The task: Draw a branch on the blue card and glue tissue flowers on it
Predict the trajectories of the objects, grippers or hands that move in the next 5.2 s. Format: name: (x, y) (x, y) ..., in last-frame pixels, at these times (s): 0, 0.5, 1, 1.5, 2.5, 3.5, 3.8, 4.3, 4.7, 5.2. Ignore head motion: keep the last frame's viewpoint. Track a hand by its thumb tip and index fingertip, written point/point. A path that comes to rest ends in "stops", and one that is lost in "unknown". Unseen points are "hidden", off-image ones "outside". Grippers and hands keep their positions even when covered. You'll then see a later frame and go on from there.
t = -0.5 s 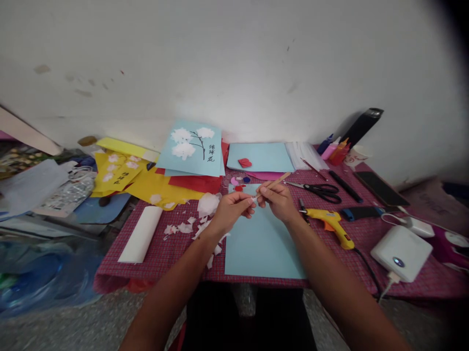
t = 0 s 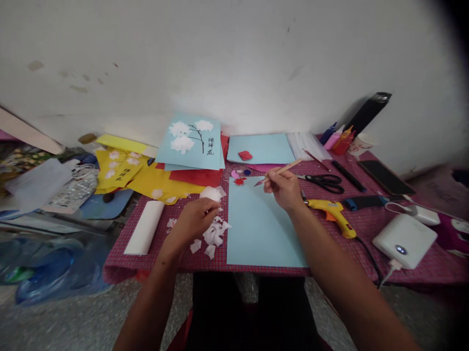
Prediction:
wooden pencil: (278, 173) (277, 173) (276, 174) (285, 173) (314, 239) (295, 191) stops
left hand: (218, 209)/(221, 211) (205, 201)/(210, 197) (209, 198)/(210, 203) (215, 196)/(219, 192) (233, 202)/(238, 200) (232, 200)/(244, 195) (233, 201)/(243, 195) (233, 202)/(243, 197) (234, 203)/(243, 198) (234, 192)/(240, 186)
right hand: (270, 172)/(267, 176) (268, 174)/(265, 177) (267, 175)/(264, 178) (271, 170)/(269, 172) (308, 234)/(302, 230) (299, 183)/(296, 182) (317, 219)/(312, 216) (310, 233)/(309, 230) (317, 237)/(314, 233) (342, 220)/(341, 218)

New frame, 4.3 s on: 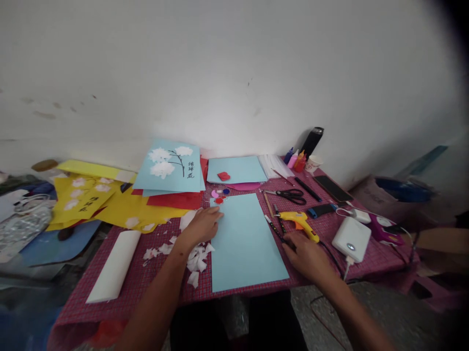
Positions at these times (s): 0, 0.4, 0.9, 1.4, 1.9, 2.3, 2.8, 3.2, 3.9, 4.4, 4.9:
black brush pen with white end: (273, 227) (273, 227) (273, 227) (273, 227) (279, 230) (283, 228) (258, 255) (264, 257) (272, 253) (283, 269) (285, 280)
black pen cap: hidden hidden hidden hidden hidden hidden (255, 230) (259, 232) (271, 229) (281, 240) (277, 248)
left hand: (215, 223)/(224, 217) (215, 224)/(224, 217) (215, 212)/(220, 206) (197, 206)/(201, 204) (200, 208)/(206, 204) (206, 208)/(211, 204) (216, 224)/(223, 217) (218, 231)/(224, 218) (218, 233)/(225, 221) stops
right hand: (285, 243)/(284, 241) (290, 246)/(289, 243) (307, 228)/(306, 226) (300, 231)/(298, 229) (287, 242)/(290, 242) (290, 239)/(295, 244) (261, 257)/(247, 247) (265, 260)/(253, 248) (271, 259)/(262, 244) (279, 278)/(271, 256) (284, 280)/(270, 272)

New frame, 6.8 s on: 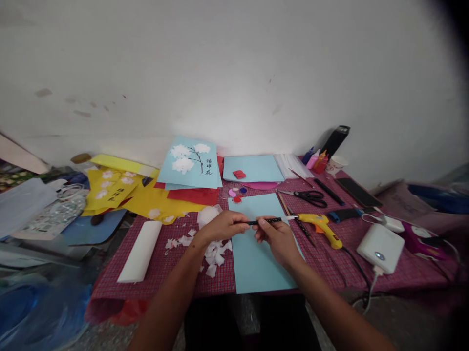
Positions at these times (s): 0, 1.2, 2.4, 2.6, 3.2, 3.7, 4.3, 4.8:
black brush pen with white end: (271, 220) (279, 229) (269, 222) (272, 222) (285, 225) (267, 221) (261, 215) (260, 214)
black pen cap: (251, 223) (254, 229) (231, 216) stops
left hand: (249, 228)/(247, 233) (250, 231)/(247, 238) (234, 218)/(234, 221) stops
right hand: (261, 220)/(257, 221) (270, 224)/(267, 228) (262, 223)/(257, 218) (264, 222)/(260, 219) (278, 225)/(276, 221) (263, 222)/(258, 217) (257, 217)/(252, 213) (256, 216)/(251, 213)

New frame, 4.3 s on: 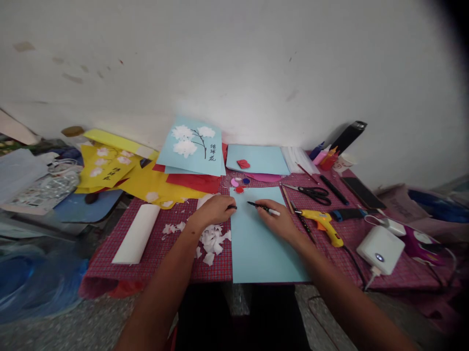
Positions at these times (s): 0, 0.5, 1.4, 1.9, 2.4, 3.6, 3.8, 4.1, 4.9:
black brush pen with white end: (264, 208) (262, 206) (264, 207) (263, 206) (281, 219) (291, 222) (284, 213) stops
right hand: (260, 209)/(255, 204) (259, 208)/(253, 204) (262, 208)/(255, 203) (260, 207)/(254, 204) (276, 219)/(273, 220) (283, 222)/(278, 217) (275, 211)/(273, 209) stops

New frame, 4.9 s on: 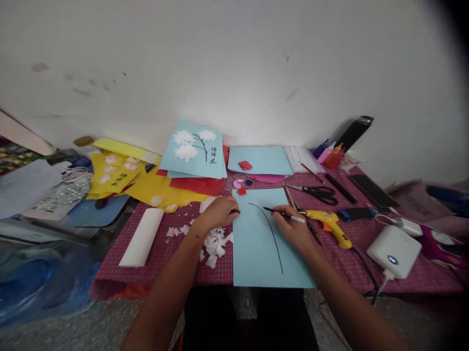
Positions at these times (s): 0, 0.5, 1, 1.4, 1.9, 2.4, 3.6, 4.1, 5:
black brush pen with white end: (284, 214) (285, 215) (285, 211) (289, 223) (273, 219) (277, 219) (272, 216) (276, 217) (281, 230)
right hand: (275, 213)/(274, 212) (278, 214)/(274, 213) (278, 210)/(276, 209) (280, 222)/(277, 216) (268, 219)/(263, 215) (272, 219)/(268, 214) (268, 216)/(266, 212) (271, 216)/(269, 213) (276, 231)/(274, 225)

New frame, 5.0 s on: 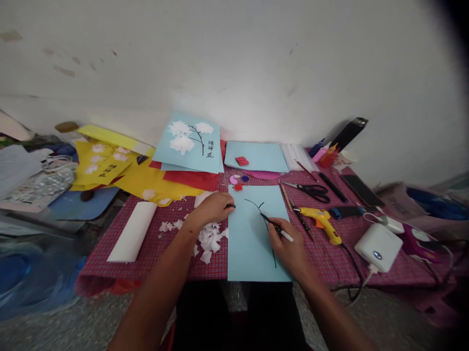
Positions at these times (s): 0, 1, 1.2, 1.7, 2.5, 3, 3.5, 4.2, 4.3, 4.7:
black brush pen with white end: (276, 226) (261, 231) (280, 243) (290, 254) (287, 252) (281, 264) (299, 249) (315, 255) (314, 250) (291, 237)
black pen cap: (231, 206) (231, 205) (230, 206) (231, 205) (231, 206) (230, 206) (228, 207) (237, 206) (243, 210) (247, 220)
left hand: (233, 209)/(233, 209) (233, 209)/(233, 209) (233, 209)/(233, 210) (233, 208)/(234, 210) (232, 209)/(234, 210) (234, 208)/(234, 211) (231, 209)/(234, 209) (239, 210)/(242, 209) (245, 214)/(248, 213) (252, 224)/(256, 221)
right hand: (271, 227)/(269, 221) (257, 233)/(252, 225) (272, 242)/(268, 235) (283, 250)/(280, 245) (280, 250)/(277, 244) (275, 262)/(270, 255) (294, 248)/(290, 242) (304, 250)/(301, 243) (304, 246)/(301, 241) (283, 233)/(280, 230)

